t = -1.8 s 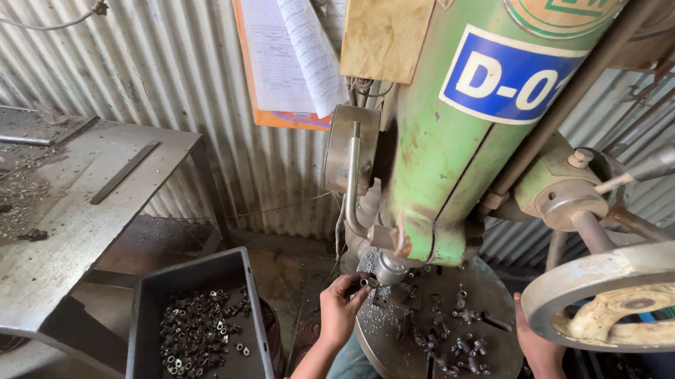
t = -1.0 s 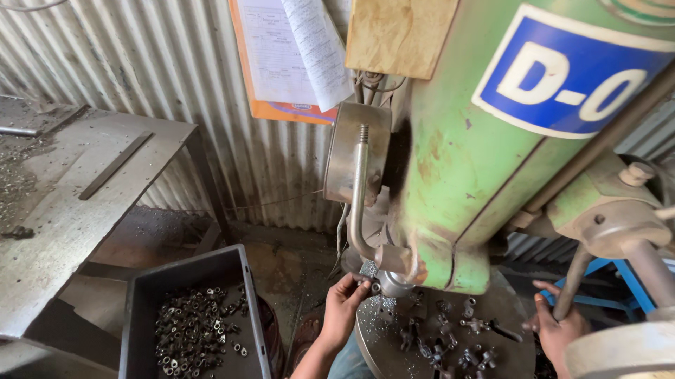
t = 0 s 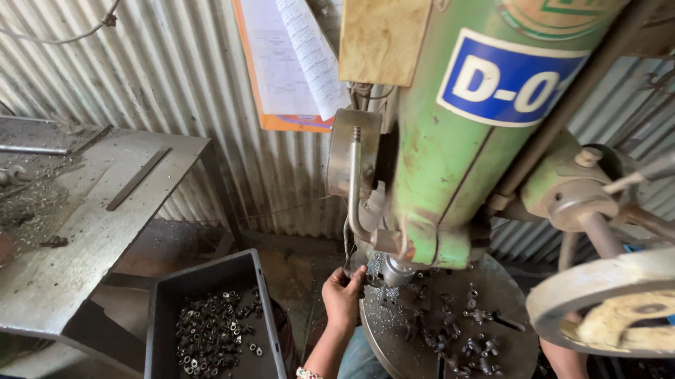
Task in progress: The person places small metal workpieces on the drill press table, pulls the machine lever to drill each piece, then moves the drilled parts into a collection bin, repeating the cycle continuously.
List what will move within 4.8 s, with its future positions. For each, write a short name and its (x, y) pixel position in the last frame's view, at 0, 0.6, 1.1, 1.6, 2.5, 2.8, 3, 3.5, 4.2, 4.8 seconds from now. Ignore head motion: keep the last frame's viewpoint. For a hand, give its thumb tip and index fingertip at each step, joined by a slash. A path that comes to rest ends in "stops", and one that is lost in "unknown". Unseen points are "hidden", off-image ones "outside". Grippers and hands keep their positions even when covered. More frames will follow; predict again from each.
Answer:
drill press feed lever: (567, 253) (562, 262) (532, 230) (540, 250) (559, 293) (561, 294) (562, 266) (569, 255) (533, 226) (557, 261)
small dark metal workpieces: (370, 278) (376, 282) (373, 286) (338, 271) hidden hidden hidden hidden hidden hidden
small dark metal workpieces: hidden hidden hidden hidden (407, 325) (377, 313) (363, 292) (376, 284) (373, 278) (356, 273)
left hand: (361, 268)/(357, 283) (373, 273)/(372, 283) (377, 273)/(373, 285) (322, 261)/(326, 274) (417, 337)/(398, 323) (388, 320)/(381, 308) (364, 303)/(365, 284) (372, 283)/(375, 279) (379, 279)/(377, 282) (353, 263)/(356, 272)
right hand: (536, 304)/(541, 290) (548, 287)/(538, 281) (510, 214)/(517, 207) (522, 291)/(521, 272) (532, 313)/(548, 300) (532, 312)/(554, 288) (535, 313)/(559, 289) (541, 316)/(556, 304) (507, 198)/(516, 189) (538, 298)/(547, 289)

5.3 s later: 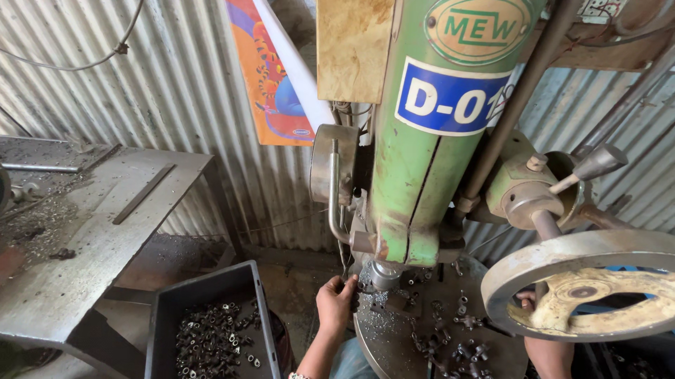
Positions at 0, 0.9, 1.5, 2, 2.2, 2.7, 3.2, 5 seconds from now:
drill press feed lever: (541, 276) (551, 276) (557, 280) (546, 270) (526, 242) (545, 266) (554, 254) (555, 248)
small dark metal workpieces: (355, 291) (357, 297) (366, 289) (370, 297) (371, 298) (357, 283) (362, 314) hidden
left hand: (355, 277)/(352, 289) (353, 285)/(354, 299) (364, 280)/(358, 286) (370, 286)/(369, 299) (372, 286)/(371, 300) (350, 274)/(354, 285) (347, 301)/(354, 315) (417, 365)/(420, 352)
right hand: (524, 302)/(527, 293) (531, 312)/(536, 303) (533, 306)/(533, 296) (520, 277)/(518, 270) (506, 234)/(508, 238) (512, 267)/(508, 269) (533, 302)/(543, 298) (525, 312)/(542, 294)

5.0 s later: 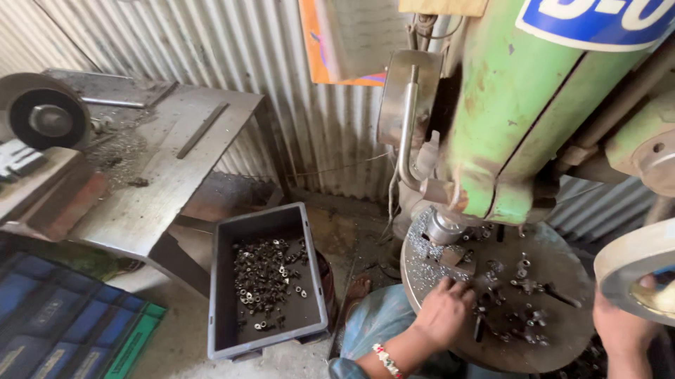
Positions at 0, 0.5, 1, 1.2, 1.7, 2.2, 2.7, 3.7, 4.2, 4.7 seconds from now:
drill press feed lever: (656, 216) (654, 218) (651, 221) (651, 222) (626, 251) (625, 251) (624, 250) hidden hidden hidden
small dark metal workpieces: hidden (443, 280) (419, 244) (417, 242) (418, 240) (419, 240) (410, 239) (420, 244) (279, 233) hidden
left hand: (463, 317)/(466, 306) (442, 288)/(439, 274) (412, 248)/(414, 239) (408, 241)/(410, 237) (413, 239)/(415, 237) (418, 240)/(419, 240) (403, 229)/(402, 239) (421, 233)/(419, 238) (302, 240)/(313, 241) (477, 316)/(479, 305)

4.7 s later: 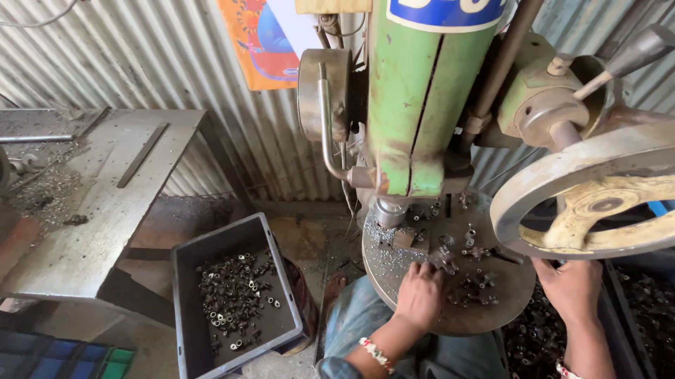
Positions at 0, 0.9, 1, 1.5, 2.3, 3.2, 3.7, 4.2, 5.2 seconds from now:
drill press feed lever: hidden (577, 181) (581, 184) (552, 168) (581, 173) (574, 192) hidden hidden (553, 193)
small dark metal workpieces: hidden (374, 228) (376, 228) (382, 232) (374, 229) (385, 239) (386, 231) hidden hidden
left hand: (437, 291)/(438, 280) (370, 231)/(372, 226) (373, 232)/(375, 227) (380, 232)/(378, 231) (370, 220)/(368, 231) (384, 224)/(381, 236) (385, 218)/(384, 227) (337, 243)/(337, 240) (366, 241)/(362, 227)
right hand: (530, 250)/(551, 238) (533, 241)/(551, 231) (538, 244)/(557, 236) (529, 174)/(531, 172) (553, 237)/(549, 230) (537, 200)/(536, 203) unknown

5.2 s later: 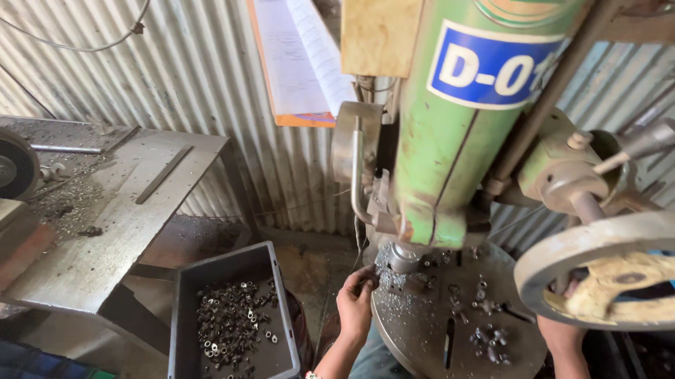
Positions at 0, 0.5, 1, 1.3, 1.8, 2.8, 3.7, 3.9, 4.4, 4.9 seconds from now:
drill press feed lever: (566, 253) (585, 251) (553, 222) (545, 212) (571, 262) (542, 215) hidden hidden (572, 269) (584, 260)
small dark metal workpieces: (369, 279) (390, 275) (390, 276) (387, 271) (377, 270) (388, 272) hidden hidden hidden hidden
small dark metal workpieces: hidden hidden hidden hidden hidden hidden hidden (450, 302) (377, 271) (388, 274)
left hand: (374, 284)/(371, 269) (386, 278)/(391, 269) (388, 277)/(389, 273) (384, 272)/(384, 268) (372, 259)/(371, 271) (389, 260)/(389, 269) (462, 323)/(469, 303) (449, 329)/(451, 322) (374, 274)/(376, 267) (384, 272)/(390, 269)
right hand: (542, 286)/(565, 270) (547, 283)/(556, 284) (530, 217)/(538, 204) (519, 224)/(531, 203) (542, 298)/(554, 271) (519, 214)/(533, 217) (537, 298)/(547, 287) (536, 300)/(545, 288) (542, 299)/(564, 275) (544, 290)/(556, 288)

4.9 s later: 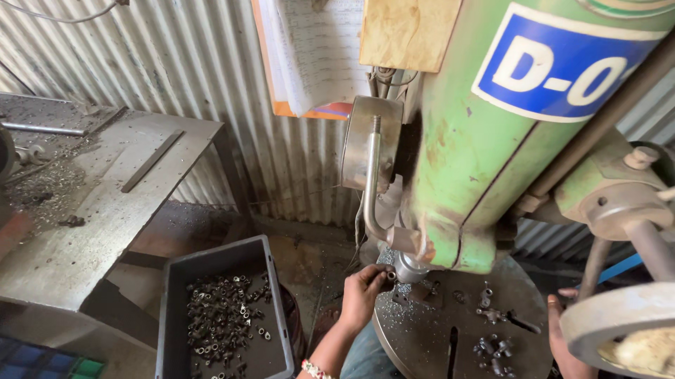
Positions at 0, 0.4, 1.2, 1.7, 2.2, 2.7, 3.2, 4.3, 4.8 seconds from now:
drill press feed lever: (593, 268) (557, 228) (578, 272) (580, 267) (588, 262) (549, 228) hidden (581, 278) (598, 260)
small dark metal workpieces: (388, 275) (387, 277) (358, 257) (378, 270) (383, 276) (384, 280) (298, 255) hidden hidden
small dark metal workpieces: hidden hidden hidden hidden hidden hidden hidden (373, 302) (384, 272)
left hand: (384, 273)/(391, 269) (384, 277)/(386, 274) (352, 254)/(353, 260) (372, 261)/(366, 272) (381, 264)/(378, 274) (387, 264)/(385, 272) (295, 267)/(305, 269) (390, 309)/(385, 298) (381, 276)/(379, 271)
right hand: (548, 297)/(561, 296) (532, 215)/(542, 210) (554, 305)/(559, 295) (555, 300)/(578, 285) (555, 305)/(572, 293) (527, 208)/(541, 196) unknown

